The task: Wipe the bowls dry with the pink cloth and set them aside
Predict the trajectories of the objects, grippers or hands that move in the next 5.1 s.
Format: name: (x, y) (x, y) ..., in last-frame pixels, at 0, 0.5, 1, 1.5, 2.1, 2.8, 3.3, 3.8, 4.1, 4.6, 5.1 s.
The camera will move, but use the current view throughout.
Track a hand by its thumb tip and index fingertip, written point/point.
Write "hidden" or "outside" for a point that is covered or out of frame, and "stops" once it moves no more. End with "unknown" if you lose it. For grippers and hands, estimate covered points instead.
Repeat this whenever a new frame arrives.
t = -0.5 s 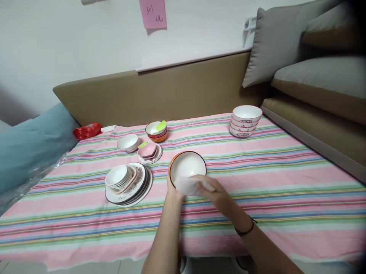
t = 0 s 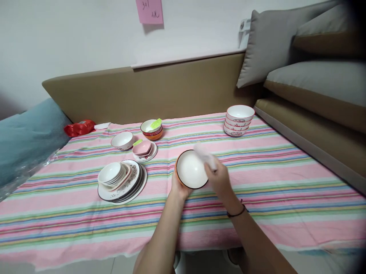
orange bowl with white inside: (192, 170) (187, 166) (186, 168) (175, 164) (184, 167) (177, 169) (188, 173) (171, 165) (166, 163) stops
pale pink cloth: (205, 156) (194, 165) (186, 180) (216, 196) (193, 164) (183, 173) (204, 191) (211, 184) (217, 163) (214, 179) (214, 178)
left hand: (181, 160)/(191, 158) (178, 163)/(184, 159) (169, 163)/(181, 162) (161, 160)/(170, 153) (175, 161)/(183, 154) (163, 161)/(171, 157) (172, 164)/(178, 155) (156, 160)/(163, 155) (150, 161)/(157, 154) stops
right hand: (208, 165)/(205, 151) (184, 179)/(177, 165) (175, 191)/(172, 173) (210, 178)/(206, 175) (186, 178)/(180, 157) (178, 180)/(168, 179) (206, 168)/(190, 167) (216, 167)/(205, 170) (211, 173)/(209, 161) (226, 178)/(230, 180) (225, 180)/(230, 179)

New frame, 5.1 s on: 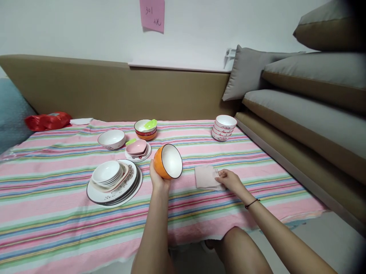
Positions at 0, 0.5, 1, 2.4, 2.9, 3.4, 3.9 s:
right hand: (217, 178)/(220, 177) (219, 182)/(222, 174) (219, 174)/(221, 178) (223, 176)/(223, 176) (217, 184)/(215, 186) (205, 178)/(203, 170) (206, 170)/(205, 168)

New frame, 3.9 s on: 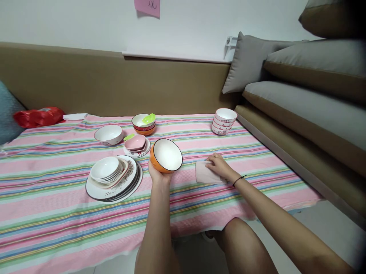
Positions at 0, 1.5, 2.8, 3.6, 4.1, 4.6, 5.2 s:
orange bowl with white inside: (166, 156) (169, 157) (230, 146) (238, 139) stops
left hand: (150, 153)/(158, 147) (157, 151)/(165, 146) (175, 151)/(176, 152) (170, 152)/(172, 153) (168, 154)/(171, 156) (167, 160)/(167, 167) (155, 167)/(157, 168)
right hand: (206, 164)/(205, 162) (188, 168)/(194, 144) (233, 147)/(242, 134) (237, 135)/(255, 129) unknown

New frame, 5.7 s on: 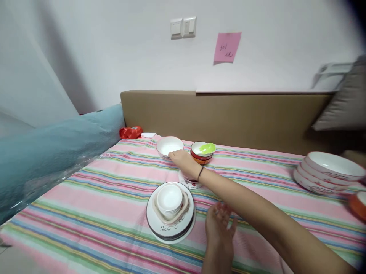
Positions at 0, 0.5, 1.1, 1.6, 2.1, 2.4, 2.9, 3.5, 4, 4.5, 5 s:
pale pink cloth: (314, 266) (314, 266) (314, 266) (314, 266) (314, 266) (314, 266) (314, 266) (314, 266) (322, 263) (315, 230) (324, 245)
white bowl with red floral pattern: (170, 148) (244, 211) (298, 214) (296, 219) (317, 246) (308, 242) (300, 241) (243, 206) (237, 203) (255, 208) (274, 214)
left hand: (216, 203)/(219, 203) (222, 200)/(240, 196) (280, 207)/(278, 204) (277, 204)/(292, 208) (288, 207)/(293, 211) (307, 219)/(294, 220) (274, 205)/(274, 212) (234, 197)/(236, 186) (228, 198)/(232, 187) (236, 196)/(243, 188) (254, 196)/(251, 187)
right hand: (176, 158)/(172, 161) (270, 247)/(258, 245) (357, 221)/(340, 226) (343, 217)/(343, 241) (365, 220)/outside (345, 219)/(349, 249) (342, 217)/(365, 254) (326, 218)/(312, 214) (320, 256)/(319, 251) (315, 218)/(299, 208) (301, 225)/(291, 214)

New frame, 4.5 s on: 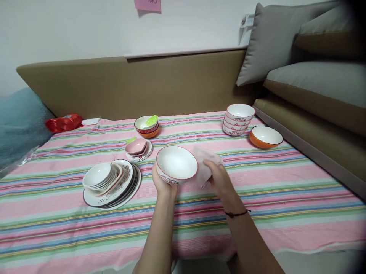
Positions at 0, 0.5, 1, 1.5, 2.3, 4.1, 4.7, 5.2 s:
pale pink cloth: (205, 166) (209, 173) (199, 165) (206, 162) (200, 166) (203, 166) (210, 161) (205, 163)
white bowl with red floral pattern: (177, 164) (189, 164) (171, 165) (183, 165) (185, 172) (187, 176) (194, 178) (189, 174)
left hand: (157, 160)/(164, 153) (164, 156)/(170, 150) (144, 160)/(156, 152) (160, 159)/(169, 151) (176, 171)/(171, 153) (175, 160)/(183, 160) (180, 163)/(185, 157) (176, 158)/(186, 160)
right hand: (205, 158)/(203, 154) (198, 166)/(198, 160) (197, 161)/(194, 154) (205, 159)/(196, 149) (202, 168)/(190, 160) (203, 170)/(192, 161) (210, 162)/(199, 158) (203, 166)/(194, 154)

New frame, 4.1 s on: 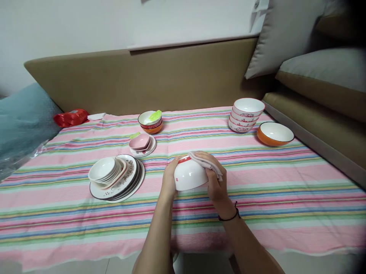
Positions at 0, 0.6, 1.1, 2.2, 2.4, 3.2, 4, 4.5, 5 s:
pale pink cloth: (207, 164) (214, 158) (209, 160) (214, 157) (216, 158) (199, 164) (205, 159) (199, 162) (219, 169)
white bowl with red floral pattern: (190, 173) (197, 175) (192, 171) (196, 171) (196, 171) (190, 173) (188, 170) (187, 170) (206, 161)
left hand: (178, 156)/(186, 157) (183, 159)/(189, 153) (179, 154)/(189, 156) (181, 155)/(191, 157) (180, 156)/(190, 157) (179, 158)/(183, 161) (172, 156)/(180, 159) (175, 158)/(180, 161) (187, 158)/(190, 155)
right hand: (207, 167)/(196, 157) (214, 159)/(202, 155) (207, 163)/(198, 150) (209, 156)/(198, 155) (211, 155)/(198, 154) (195, 164)/(184, 162) (201, 158)/(190, 154) (199, 162)/(188, 158) (224, 154)/(216, 148)

